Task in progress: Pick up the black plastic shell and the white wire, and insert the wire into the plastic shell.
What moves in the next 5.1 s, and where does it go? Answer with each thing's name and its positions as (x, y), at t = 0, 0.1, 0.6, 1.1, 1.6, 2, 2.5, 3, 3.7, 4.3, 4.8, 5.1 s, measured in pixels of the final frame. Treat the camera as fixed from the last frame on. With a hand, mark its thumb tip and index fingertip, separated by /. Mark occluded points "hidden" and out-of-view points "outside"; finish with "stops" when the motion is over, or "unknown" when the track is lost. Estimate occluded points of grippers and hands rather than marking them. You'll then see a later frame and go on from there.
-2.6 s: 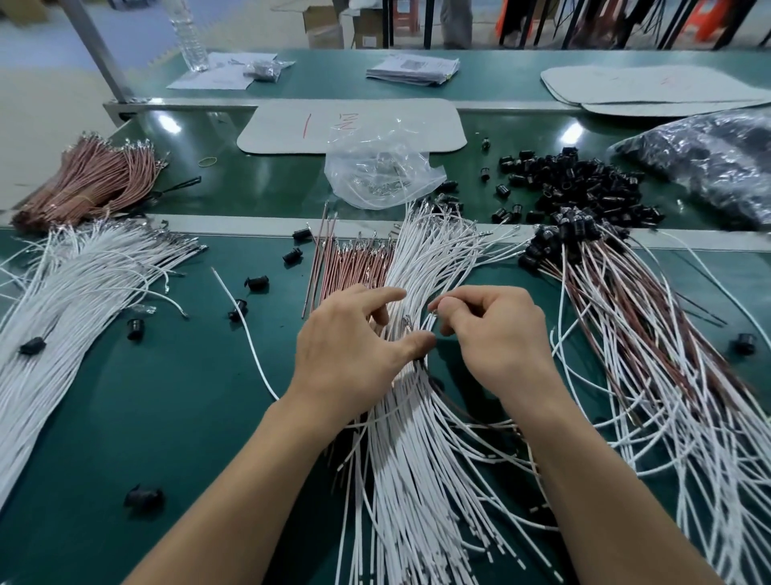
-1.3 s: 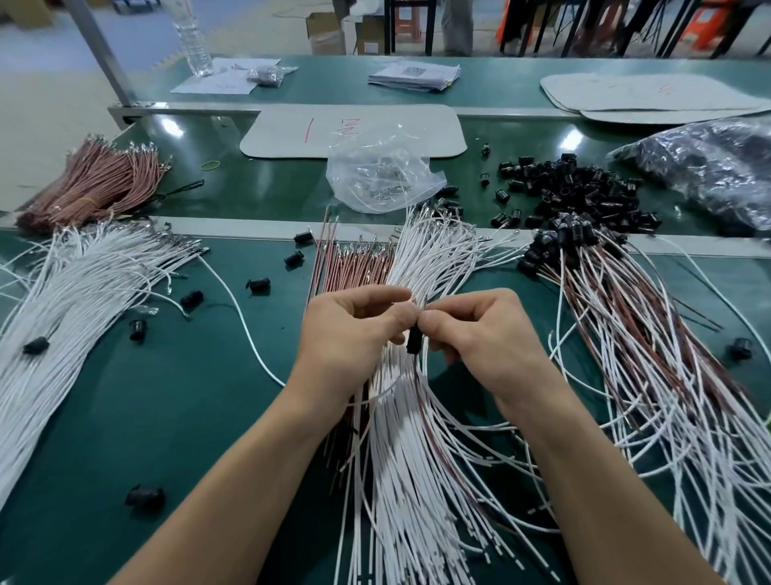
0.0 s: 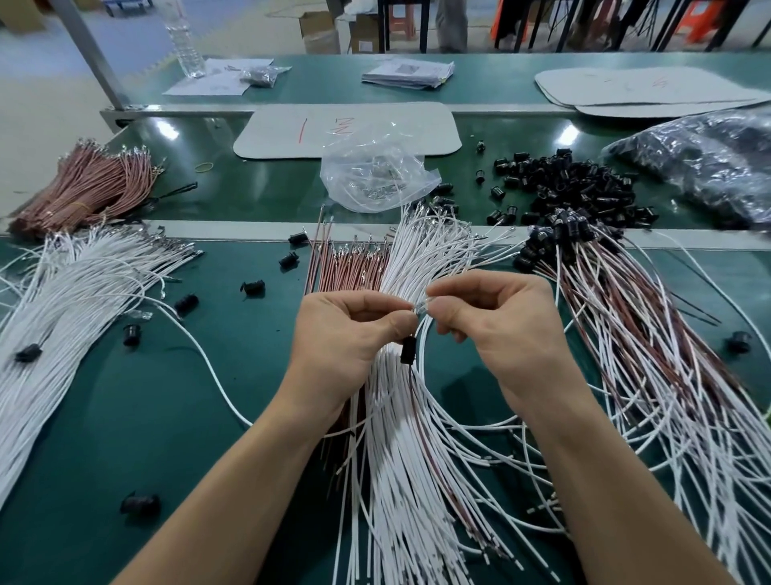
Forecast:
black plastic shell with white and brown wires: (408, 350) (408, 350) (406, 356) (410, 363) (415, 347) (412, 348) (407, 363) (409, 380) (396, 380) (418, 324) (414, 321) (422, 315)
left hand: (417, 320)/(414, 309) (417, 322)/(414, 309) (419, 321)/(416, 304) (419, 327)/(425, 320) (408, 315)/(412, 312) (406, 314)/(405, 306) (407, 332)/(403, 321) (413, 346)/(412, 339) (409, 357)/(415, 308) (409, 343)/(416, 330) (402, 322)/(419, 330) (412, 317)/(426, 328)
right hand: (426, 306)/(428, 296) (427, 304)/(429, 295) (420, 309)/(419, 302) (413, 313)/(414, 300) (410, 320)/(412, 310) (406, 320)/(409, 316) (406, 329)/(405, 321) (414, 342)/(419, 335) (413, 343)/(409, 330) (441, 302)/(448, 281) (440, 302)/(440, 276) (430, 311)/(432, 287)

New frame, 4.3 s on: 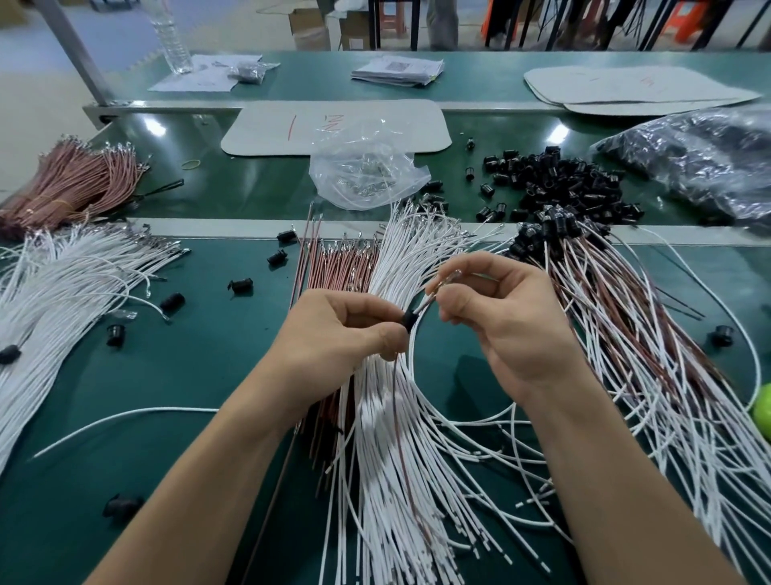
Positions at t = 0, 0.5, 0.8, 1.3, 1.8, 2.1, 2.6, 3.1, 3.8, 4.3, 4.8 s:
black plastic shell with white and brown wires: (408, 321) (404, 318) (412, 312) (418, 313) (415, 307) (413, 306) (417, 316) (413, 303) (417, 307) (573, 187) (579, 214)
left hand: (400, 340)/(407, 327) (393, 319)/(410, 326) (402, 314)/(417, 325) (403, 320)/(416, 323) (400, 316)/(408, 316) (398, 307)/(408, 316) (406, 323)/(417, 323) (408, 301)/(412, 323) (414, 315)/(412, 324) (404, 313)/(413, 341) (590, 399)/(589, 396)
right hand: (431, 298)/(438, 278) (430, 298)/(430, 272) (420, 307)/(422, 284) (421, 323)/(420, 295) (437, 298)/(422, 288) (427, 302)/(423, 290) (433, 312)/(414, 304) (436, 284)/(409, 295) (414, 305)/(401, 297) (576, 187)/(551, 194) (581, 206)/(589, 203)

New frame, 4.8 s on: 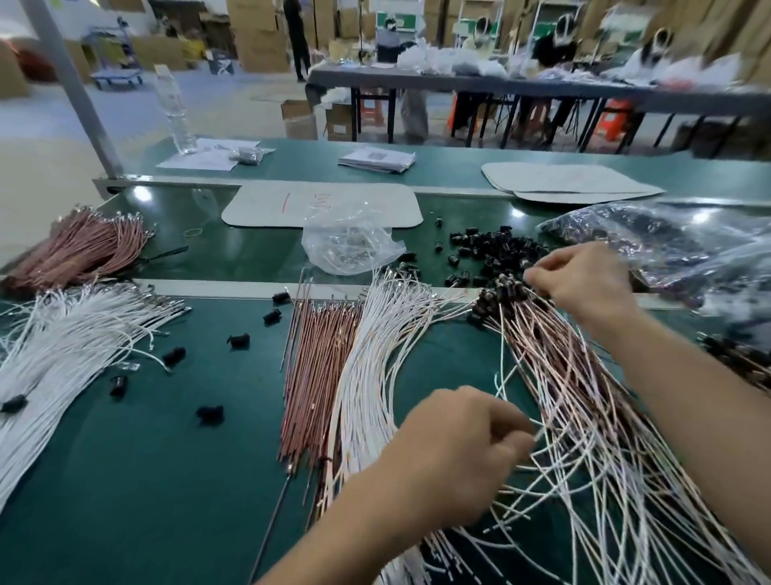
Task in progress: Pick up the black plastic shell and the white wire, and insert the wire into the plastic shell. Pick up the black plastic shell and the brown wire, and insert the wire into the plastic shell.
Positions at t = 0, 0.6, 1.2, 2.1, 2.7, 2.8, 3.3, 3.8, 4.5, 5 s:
black plastic shell: (239, 343) (239, 343) (239, 343) (239, 343) (239, 343) (239, 343) (239, 343) (281, 345) (349, 349) (345, 344)
white wire: hidden hidden hidden (466, 381) (469, 272) (437, 284) (426, 312) (446, 312) stops
left hand: (529, 432)/(530, 431) (365, 360)/(385, 333) (381, 367)/(387, 329) (393, 387)/(400, 345) (394, 365)/(411, 370) (374, 347)/(394, 352) (360, 345)/(369, 349) (233, 351)/(252, 317) (361, 357)/(367, 339) (359, 356)/(357, 340)
right hand: (521, 279)/(526, 276) (392, 401)/(411, 415) (405, 384)/(422, 386) (439, 333)/(436, 328) (471, 273)/(470, 269) (415, 299)/(408, 303) (408, 318)/(406, 323) (423, 320)/(416, 329) (411, 329)/(417, 322) (416, 325)/(421, 319)

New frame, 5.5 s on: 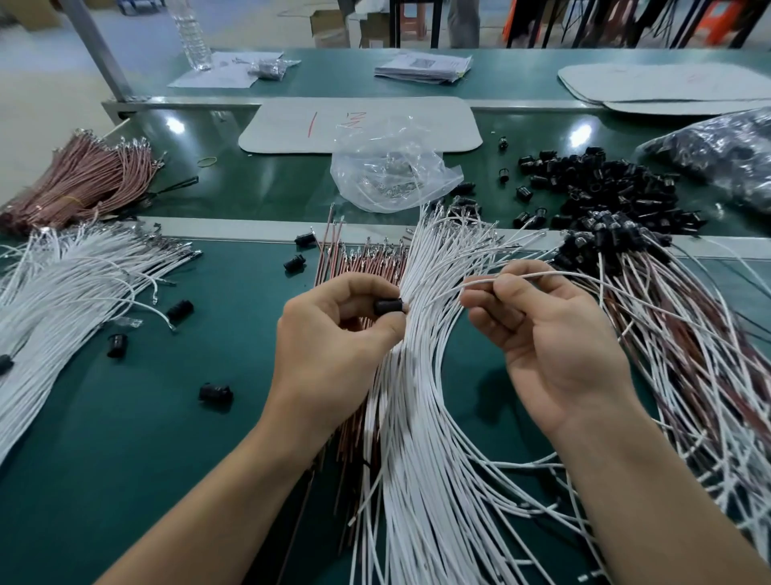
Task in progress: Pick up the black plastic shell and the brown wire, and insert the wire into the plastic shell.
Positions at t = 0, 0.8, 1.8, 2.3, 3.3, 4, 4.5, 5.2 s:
black plastic shell: (388, 306) (404, 313) (408, 325) (412, 325) (516, 275) (504, 279) (352, 266) (298, 248)
white wire: (545, 274) (558, 279) (551, 284) (554, 290) (447, 261) (369, 337) (213, 417) (191, 408)
left hand: (405, 319)/(401, 294) (425, 317)/(417, 299) (428, 336)/(422, 308) (430, 334)/(424, 305) (338, 265)/(345, 247) (286, 255)/(278, 213) (368, 276)/(366, 260) (331, 259)/(325, 252)
right hand: (492, 279)/(505, 271) (487, 281)/(506, 275) (436, 319)/(442, 325) (434, 320)/(445, 338) (524, 267)/(511, 270) (519, 259)/(501, 265) (435, 296)/(432, 315) (372, 340)/(377, 353)

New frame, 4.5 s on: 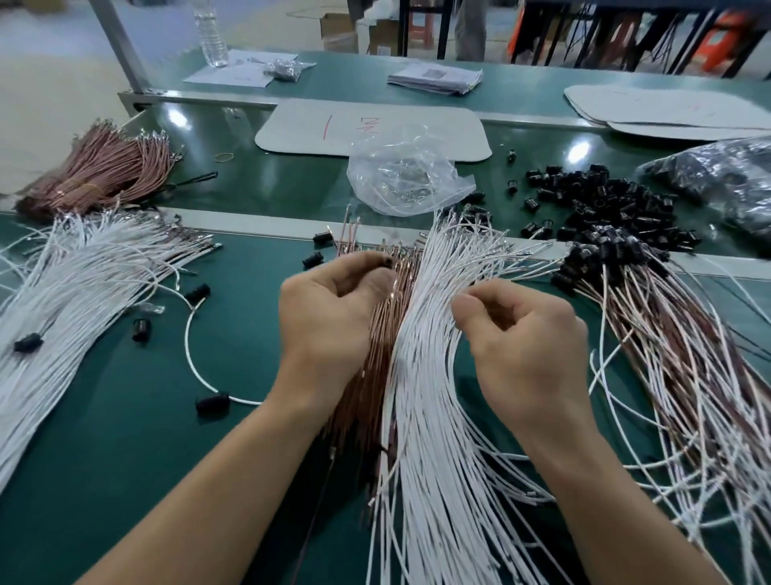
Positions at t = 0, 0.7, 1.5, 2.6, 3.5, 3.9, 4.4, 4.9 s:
black plastic shell: (387, 263) (349, 247) (423, 300) (425, 310) (432, 308) (433, 294) (425, 305) (421, 305)
white wire: (241, 400) (215, 392) (244, 408) stops
brown wire: hidden hidden (561, 243) (555, 241) (564, 273) (559, 274) stops
left hand: (390, 275)/(390, 260) (353, 258)/(348, 250) (428, 308)/(427, 283) (431, 314)/(434, 296) (430, 321)/(434, 286) (430, 297)/(429, 282) (432, 320)/(431, 288) (425, 315)/(431, 291)
right hand: (454, 296)/(451, 313) (389, 336)/(394, 348) (525, 250)/(523, 254) (502, 269)/(502, 274) (472, 281)/(475, 289) (472, 281)/(469, 284) (465, 292)/(458, 292) (458, 296)/(452, 300)

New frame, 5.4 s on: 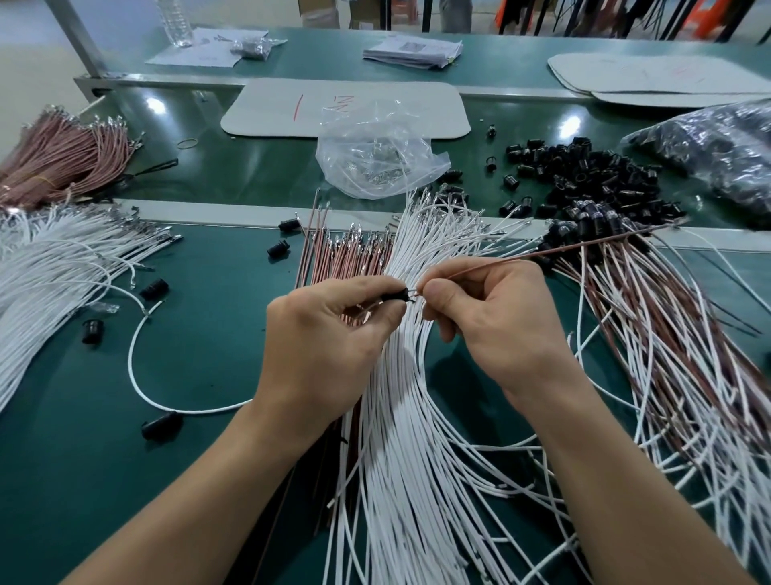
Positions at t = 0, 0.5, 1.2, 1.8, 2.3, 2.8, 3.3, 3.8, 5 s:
black plastic shell: (396, 296) (399, 295) (399, 296) (395, 288) (390, 287) (401, 300) (397, 289) (388, 274) (479, 264)
white wire: (205, 411) (205, 412) (207, 410) (205, 407) (204, 409) (204, 407) (204, 404) (204, 407) (517, 404)
brown wire: (542, 252) (544, 262) (541, 259) (528, 249) (528, 255) (533, 259) (523, 262) (492, 250) (494, 221)
left hand: (400, 304)/(401, 278) (404, 302)/(405, 280) (404, 304)/(405, 282) (402, 295)/(398, 271) (398, 301)/(392, 271) (409, 311)/(403, 281) (399, 305)/(404, 267) (387, 288)/(380, 247) (475, 398)/(506, 424)
right hand: (424, 288)/(418, 293) (423, 282)/(424, 294) (413, 296)/(414, 304) (446, 260)/(443, 271) (428, 284)/(433, 291) (422, 287)/(424, 296) (436, 265)/(422, 279) (436, 257)/(409, 263) (479, 255)/(452, 247)

